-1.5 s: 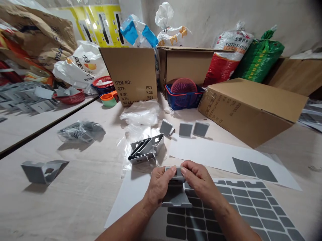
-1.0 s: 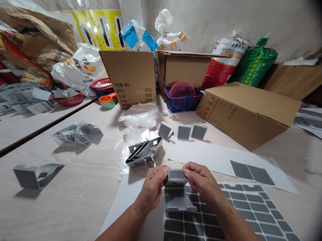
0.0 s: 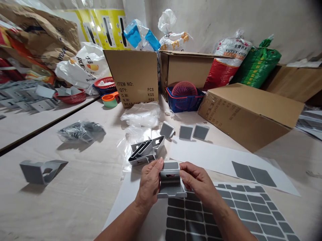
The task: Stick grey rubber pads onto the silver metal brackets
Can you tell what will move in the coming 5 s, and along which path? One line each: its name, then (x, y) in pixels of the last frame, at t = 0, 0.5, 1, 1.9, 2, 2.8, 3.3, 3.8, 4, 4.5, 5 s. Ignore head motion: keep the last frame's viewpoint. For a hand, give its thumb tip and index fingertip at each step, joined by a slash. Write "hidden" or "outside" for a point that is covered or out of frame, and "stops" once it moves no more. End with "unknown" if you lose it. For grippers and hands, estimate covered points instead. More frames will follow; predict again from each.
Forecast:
silver metal bracket: (171, 181) (176, 178) (179, 181) (180, 183) (180, 184) (185, 190) (166, 171) (173, 177) (173, 176) (175, 177) (175, 178)
left hand: (164, 159)/(166, 167) (169, 170)/(175, 163) (174, 172)/(179, 165) (172, 174)/(181, 161) (173, 181)/(179, 159) (173, 169)/(175, 169) (163, 159)/(174, 159) (173, 165)/(180, 166) stops
right hand: (181, 172)/(178, 175) (185, 167)/(183, 171) (184, 166)/(187, 176) (193, 172)/(189, 177) (193, 173)/(189, 172) (186, 170)/(182, 170) (215, 155)/(212, 153) (234, 187)/(231, 188) (236, 197)/(229, 195) (230, 207)/(225, 189) (227, 211)/(228, 197)

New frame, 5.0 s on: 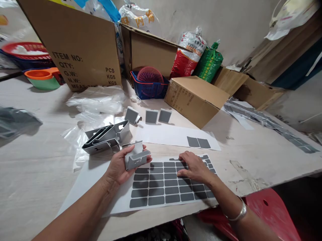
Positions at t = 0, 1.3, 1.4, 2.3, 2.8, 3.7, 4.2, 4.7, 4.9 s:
silver metal bracket: (137, 157) (125, 165) (130, 176) (130, 174) (130, 172) (130, 172) (129, 163) (137, 154) (138, 161)
notched grey rubber pad: hidden (160, 178) (160, 178) (160, 178) (160, 178) (163, 169) (179, 146) (163, 138) (155, 133)
white sheet of rectangular grey pads: (148, 184) (142, 218) (144, 196) stops
left hand: (135, 147)/(143, 146) (119, 150)/(135, 149) (126, 160)/(141, 159) (125, 160)/(141, 161) (126, 160)/(139, 160) (126, 160)/(138, 160) (126, 150)/(136, 151) (124, 138)/(143, 142) (128, 144)/(144, 149)
right hand: (179, 172)/(181, 162) (177, 181)/(179, 183) (176, 183)/(177, 187) (161, 173)/(154, 176) (160, 170)/(153, 175) (162, 166)/(159, 168) (185, 143)/(183, 144) (170, 136)/(170, 136) (164, 134)/(165, 135)

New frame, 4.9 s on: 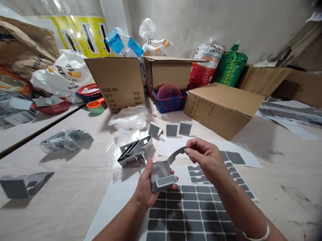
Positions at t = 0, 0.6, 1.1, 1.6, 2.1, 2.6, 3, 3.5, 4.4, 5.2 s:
silver metal bracket: (163, 176) (162, 186) (167, 211) (165, 226) (166, 218) (172, 228) (171, 226) (172, 232) (171, 240) (173, 239)
notched grey rubber pad: (177, 153) (183, 160) (202, 179) (195, 194) (180, 173) (182, 181) (194, 179) (171, 210) (166, 222) (169, 219)
left hand: (153, 159)/(167, 164) (159, 161)/(173, 174) (164, 178)/(184, 183) (162, 187)/(181, 185) (153, 187)/(170, 175) (159, 196)/(173, 182) (153, 192)/(180, 193) (159, 201)/(171, 196) (152, 207)/(169, 208) (158, 209)/(171, 206)
right hand: (186, 150)/(187, 151) (192, 153)/(190, 153) (191, 166)/(188, 172) (186, 177)/(175, 170) (193, 179)/(192, 176) (194, 178)/(193, 178) (203, 176)/(205, 177) (195, 209)/(188, 208) (193, 237)/(179, 223) (194, 235)/(180, 223)

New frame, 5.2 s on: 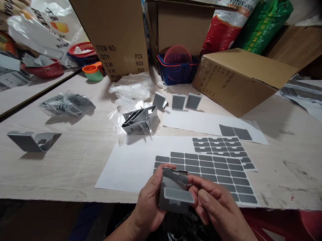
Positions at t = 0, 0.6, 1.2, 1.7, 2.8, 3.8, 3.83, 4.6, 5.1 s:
left hand: (161, 168)/(173, 167) (167, 171)/(174, 168) (173, 175)/(175, 170) (172, 173)/(175, 172) (172, 171)/(176, 173) (171, 172)/(176, 175) stops

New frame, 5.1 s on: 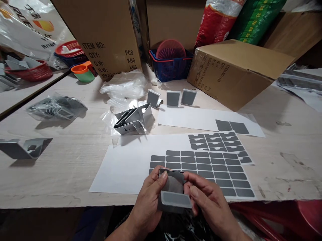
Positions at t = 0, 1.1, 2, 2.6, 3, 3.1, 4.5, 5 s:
silver metal bracket: (174, 191) (176, 200) (175, 197) (175, 198) (176, 199) (176, 199) (175, 197) (180, 202)
left hand: (167, 171)/(171, 176) (169, 177)/(172, 176) (166, 176)/(171, 173) (167, 177)/(172, 176) (168, 177)/(172, 177) (167, 177)/(172, 176) (169, 177)/(173, 173) (173, 182)/(176, 183)
right hand: (190, 186)/(181, 177) (185, 185)/(182, 184) (188, 185)/(183, 183) (188, 185)/(184, 184) (187, 185)/(184, 185) (187, 185)/(184, 186) (179, 181)/(182, 176) (185, 180)/(184, 187)

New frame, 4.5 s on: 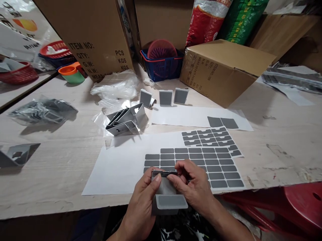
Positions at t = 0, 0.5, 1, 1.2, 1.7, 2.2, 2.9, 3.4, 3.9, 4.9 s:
silver metal bracket: (169, 193) (173, 197) (172, 205) (171, 211) (172, 220) (172, 219) (168, 212) (161, 208) (164, 210) (171, 210)
notched grey rubber pad: (165, 174) (166, 176) (167, 181) (166, 185) (167, 193) (167, 191) (166, 187) (163, 184) (163, 185) (161, 187)
left hand: (162, 174)/(166, 170) (166, 179)/(169, 179) (166, 182)/(167, 183) (167, 186)/(168, 191) (165, 196)/(168, 197) (162, 196)/(168, 196) (161, 188)/(165, 189) (157, 183)/(161, 184) (160, 184)/(161, 188) (152, 204)/(161, 189)
right hand: (172, 177)/(176, 172) (178, 175)/(177, 182) (179, 181)/(181, 190) (179, 187)/(182, 194) (177, 194)/(182, 203) (179, 190)/(182, 202) (178, 188)/(174, 193) (185, 182)/(172, 184) (173, 183)/(169, 190) (174, 182)/(170, 187)

